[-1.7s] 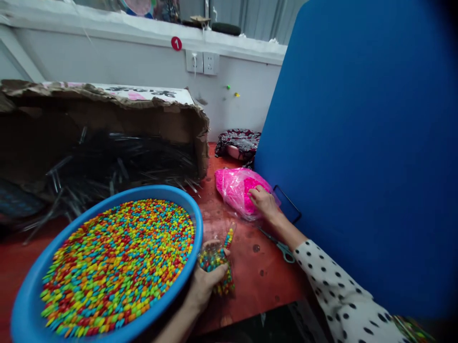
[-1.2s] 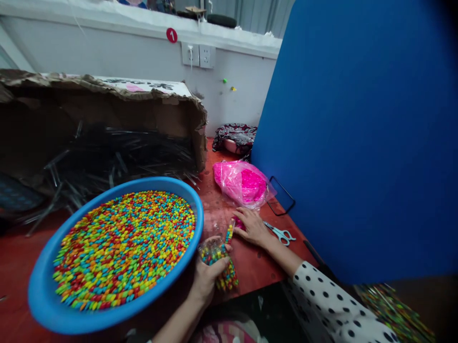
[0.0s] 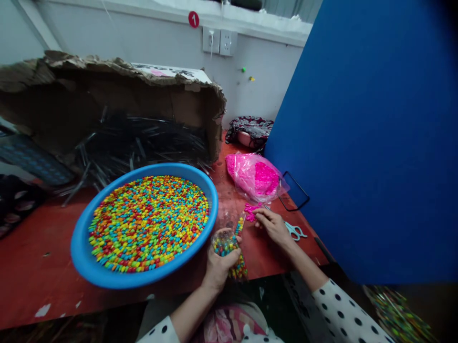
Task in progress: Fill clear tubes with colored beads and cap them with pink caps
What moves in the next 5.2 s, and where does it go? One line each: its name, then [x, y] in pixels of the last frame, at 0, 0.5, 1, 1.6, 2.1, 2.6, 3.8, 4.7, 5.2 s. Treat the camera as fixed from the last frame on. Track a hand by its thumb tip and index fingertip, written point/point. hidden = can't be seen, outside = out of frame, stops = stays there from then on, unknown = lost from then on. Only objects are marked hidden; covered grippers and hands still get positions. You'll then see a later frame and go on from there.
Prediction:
bundle of bead-filled clear tubes: [229, 252] [234, 252] [233, 251] [232, 249] [230, 249] [239, 316] [235, 318] [229, 290] [227, 294]
bead-filled clear tube: [240, 225] [246, 227] [246, 228] [241, 229] [232, 210] stops
bead-filled clear tube: hidden hidden hidden hidden hidden [277, 337] [250, 332] [248, 286] [253, 289]
left hand: [240, 249]/[230, 233] [248, 255]/[239, 236] [248, 253]/[239, 235] [242, 244]/[232, 230] [240, 246]/[231, 228] [255, 341]/[253, 285] outside/[247, 306] [247, 300]/[237, 274] unknown
right hand: [257, 214]/[252, 212] [253, 208]/[249, 214] [254, 210]/[249, 212] [247, 216]/[245, 213] [262, 214]/[260, 214] [264, 225]/[261, 227] [281, 291]/[278, 291] [257, 264]/[254, 262] [259, 278]/[255, 268]

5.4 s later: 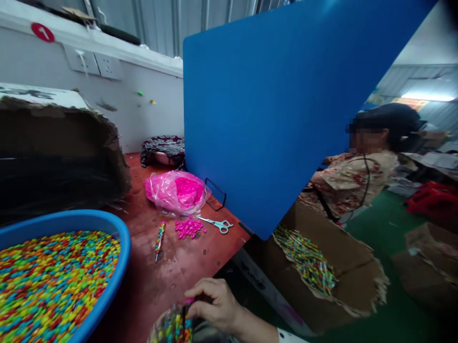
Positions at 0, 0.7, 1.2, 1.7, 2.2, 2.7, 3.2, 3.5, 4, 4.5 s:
bead-filled clear tube: [188, 325] [143, 281] stops
bead-filled clear tube: hidden hidden [167, 338] [174, 335] [169, 341] [162, 273] stops
bead-filled clear tube: hidden hidden hidden hidden hidden hidden hidden [172, 325] [171, 332] [159, 269]
right hand: [183, 317]/[182, 302] [182, 247]/[180, 244] [194, 251]/[193, 249] [178, 306]/[177, 309] [176, 325]/[175, 319] [193, 240]/[192, 235] [182, 275]/[179, 277] [175, 296]/[171, 301] [175, 320]/[170, 321] [183, 249]/[182, 243]

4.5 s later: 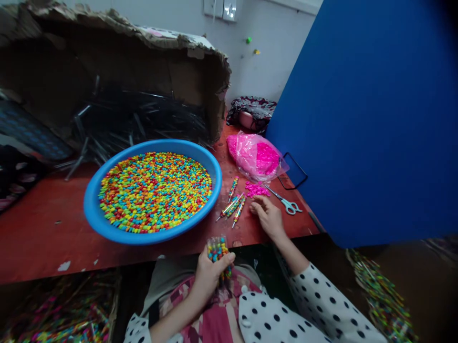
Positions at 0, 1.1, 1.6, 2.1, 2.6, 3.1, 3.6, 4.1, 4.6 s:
bundle of bead-filled clear tubes: [219, 254] [227, 255] [226, 260] [220, 256] [226, 254] [227, 256] [225, 255] [221, 254] [225, 254]
bead-filled clear tube: hidden [235, 250] [233, 257] [227, 198] stops
bead-filled clear tube: hidden hidden hidden hidden [236, 246] [237, 250] [237, 251] [230, 192] [230, 192]
left hand: [233, 253]/[222, 251] [241, 258]/[233, 248] [241, 265]/[233, 252] [234, 252]/[227, 245] [239, 251]/[231, 249] [240, 255]/[231, 249] [238, 253]/[230, 248] [234, 248]/[228, 251] [240, 250]/[231, 247]
right hand: [255, 202]/[253, 197] [242, 237]/[236, 235] [242, 253]/[236, 247] [259, 198]/[257, 193] [254, 212]/[249, 212] [243, 238]/[235, 238] [241, 245]/[237, 241] [270, 197]/[265, 193] [248, 226]/[245, 222]

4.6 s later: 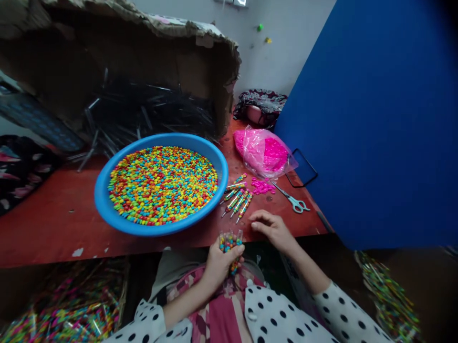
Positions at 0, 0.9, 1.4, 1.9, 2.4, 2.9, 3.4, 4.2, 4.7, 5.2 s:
bundle of bead-filled clear tubes: [230, 249] [231, 249] [223, 247] [225, 247] [222, 249] [222, 253] [212, 248] [225, 249] [224, 249] [223, 257]
left hand: [245, 246]/[236, 242] [242, 247]/[236, 241] [237, 242]/[236, 241] [243, 241]/[239, 238] [239, 242]/[241, 243] [236, 242]/[238, 248] [229, 241]/[226, 234] [237, 240]/[235, 237] [236, 242]/[236, 241] [235, 247]/[237, 249]
right hand: [254, 222]/[251, 218] [245, 234]/[243, 230] [275, 193]/[272, 190] [248, 222]/[242, 222] [246, 229]/[239, 228] [241, 239]/[236, 232] [259, 196]/[256, 190] [241, 224]/[236, 222] [241, 232]/[236, 229] [242, 246]/[233, 241]

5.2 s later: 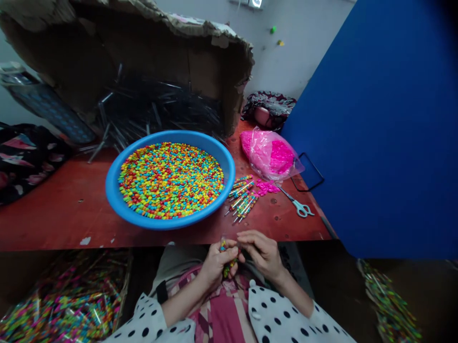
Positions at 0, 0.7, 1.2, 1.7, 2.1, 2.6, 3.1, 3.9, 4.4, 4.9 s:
bead-filled clear tube: [223, 248] [217, 238] [231, 238] [229, 240] [229, 239] [233, 237] [235, 239] [236, 238] [235, 238] [251, 202]
left hand: [239, 246]/[239, 248] [226, 229]/[229, 230] [237, 231]/[238, 230] [233, 229]/[236, 232] [236, 231]/[238, 232] [237, 235]/[240, 234] [239, 238]/[241, 234] [240, 239]/[241, 234] [238, 238]/[241, 235] [251, 208]/[255, 203]
right hand: [246, 245]/[237, 239] [267, 192]/[262, 190] [259, 208]/[257, 209] [238, 234]/[230, 232] [247, 225]/[241, 223] [245, 228]/[240, 226] [247, 227]/[238, 225] [247, 231]/[243, 228] [243, 234]/[240, 234] [272, 217]/[273, 207]

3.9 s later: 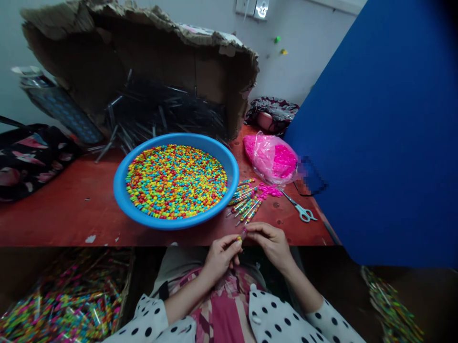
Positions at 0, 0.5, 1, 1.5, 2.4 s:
bead-filled clear tube: [238, 241] [238, 240] [254, 205] [258, 207] [258, 207]
left hand: [242, 242]/[244, 237] [240, 241]/[243, 238] [254, 211]/[258, 206] [259, 234]/[270, 226] [257, 251]/[272, 251]
right hand: [250, 234]/[246, 231] [246, 237]/[243, 237] [274, 221]/[276, 211] [276, 220]/[274, 218] [278, 217]/[278, 215]

